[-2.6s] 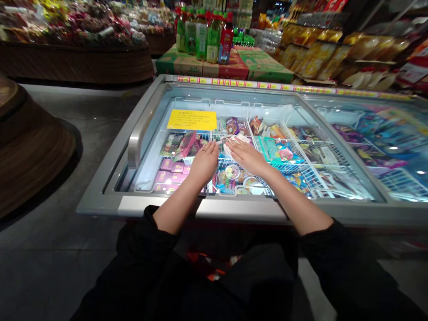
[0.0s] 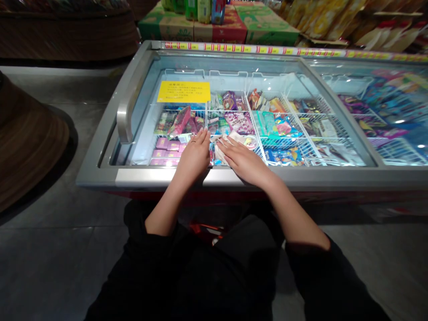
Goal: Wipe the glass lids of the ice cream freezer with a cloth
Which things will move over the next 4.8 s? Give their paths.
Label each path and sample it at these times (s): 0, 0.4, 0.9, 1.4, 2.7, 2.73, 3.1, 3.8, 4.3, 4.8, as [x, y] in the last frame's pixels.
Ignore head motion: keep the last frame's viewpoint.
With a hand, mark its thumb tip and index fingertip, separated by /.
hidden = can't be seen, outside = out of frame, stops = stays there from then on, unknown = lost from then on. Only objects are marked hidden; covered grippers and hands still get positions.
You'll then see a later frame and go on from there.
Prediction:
white wiping cloth: [228, 148] [226, 142] [234, 165] [248, 167] [255, 162] [254, 161] [268, 152] [259, 147] [250, 126] [240, 136]
left hand: [204, 149]/[214, 132] [204, 149]/[213, 132] [204, 150]/[213, 131] [204, 148]/[212, 132] [213, 159]/[220, 143] stops
right hand: [225, 156]/[213, 143] [223, 148]/[215, 131] [230, 175]/[217, 160] [238, 178]/[233, 160] [247, 171]/[242, 156] [246, 170]/[241, 156] [258, 161]/[253, 148] [247, 155]/[247, 140] [239, 136]/[237, 124] [235, 146]/[227, 134]

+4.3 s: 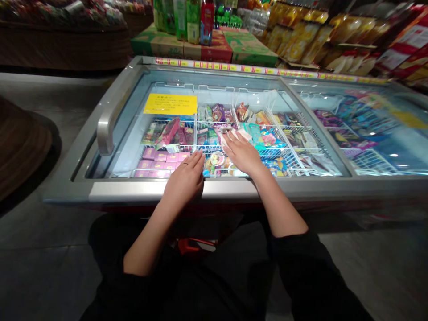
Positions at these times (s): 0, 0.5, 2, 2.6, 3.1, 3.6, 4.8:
white wiping cloth: [234, 138] [225, 148] [240, 124] [234, 121] [229, 121] [230, 121] [226, 116]
left hand: [198, 173]/[206, 157] [199, 173]/[207, 156] [213, 146]/[213, 131] [219, 136]/[218, 125] stops
right hand: [224, 148]/[222, 135] [220, 157]/[212, 145] [232, 129]/[230, 121] [226, 125]/[222, 118] [223, 126]/[217, 119] [222, 125]/[218, 118] [219, 120]/[214, 113]

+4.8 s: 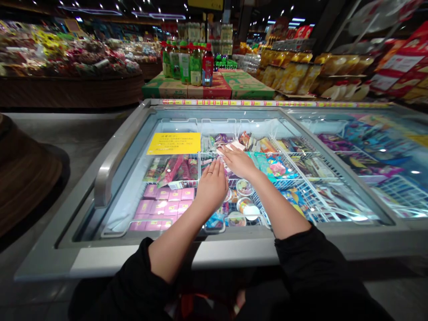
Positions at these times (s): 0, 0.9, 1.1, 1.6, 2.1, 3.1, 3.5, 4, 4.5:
white wiping cloth: [231, 151] [236, 142] [242, 145] [237, 140] [227, 139] [236, 137] [227, 137] [231, 133] [234, 133]
left hand: [225, 176]/[223, 163] [224, 176]/[222, 163] [223, 175]/[221, 162] [216, 156]/[214, 146] [217, 157]/[214, 147] [217, 156]/[215, 146] [218, 157]/[217, 146] [218, 158]/[216, 148] [219, 151]/[216, 144]
right hand: [225, 156]/[218, 148] [228, 144]/[225, 137] [234, 149]/[233, 142] [228, 142]/[226, 136] [220, 141]/[215, 135] [227, 140]/[225, 133] [219, 141]/[215, 135] [222, 138]/[218, 131] [226, 136]/[222, 131]

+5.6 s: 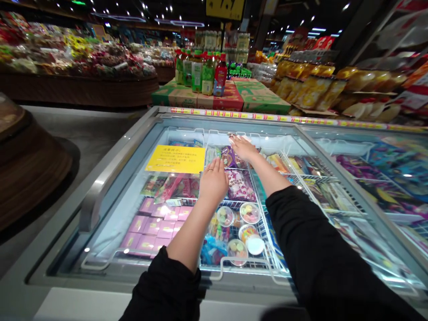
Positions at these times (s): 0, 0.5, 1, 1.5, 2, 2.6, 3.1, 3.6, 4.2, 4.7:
white wiping cloth: [239, 140] [233, 140] [230, 144] [237, 151] [240, 141] [243, 141] [237, 131] [232, 132] [233, 132] [240, 130]
left hand: [225, 173]/[222, 161] [226, 172]/[222, 161] [225, 172]/[224, 162] [225, 172]/[221, 161] [225, 172]/[223, 161] [225, 154]/[223, 146] stops
right hand: [231, 144]/[229, 138] [227, 143]/[222, 139] [223, 147]/[219, 141] [227, 153]/[225, 146] [231, 145]/[230, 139] [234, 144]/[232, 138] [229, 133]/[227, 129] [225, 135]/[221, 132] [225, 137]/[221, 132] [230, 131]/[231, 127]

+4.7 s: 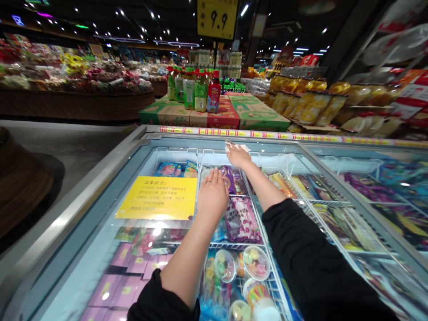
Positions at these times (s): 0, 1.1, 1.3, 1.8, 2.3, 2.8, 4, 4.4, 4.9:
white wiping cloth: [237, 150] [224, 141] [230, 139] [228, 144] [239, 144] [233, 140] [240, 144] [243, 145] [245, 154]
right hand: [226, 151]/[227, 146] [214, 142]/[213, 139] [221, 140]/[221, 137] [219, 146]/[217, 142] [229, 145]/[231, 141] [224, 142]/[224, 138] [227, 146]/[233, 139] [233, 146]/[233, 142] [238, 160]/[231, 154]

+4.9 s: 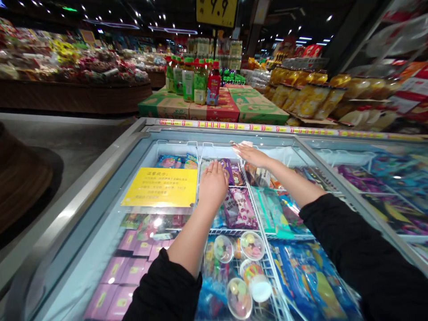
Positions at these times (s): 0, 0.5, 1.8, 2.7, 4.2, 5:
white wiping cloth: [243, 147] [234, 152] [248, 173] [259, 175] [262, 241] [256, 271]
left hand: [223, 174]/[219, 164] [223, 174]/[219, 164] [221, 174]/[221, 166] [234, 222]/[231, 201] [225, 284]/[228, 247] [225, 293]/[230, 256]
right hand: [237, 153]/[230, 147] [229, 160]/[222, 152] [241, 177]/[234, 166] [251, 179]/[246, 167] [258, 260]/[241, 231] [254, 295]/[235, 259]

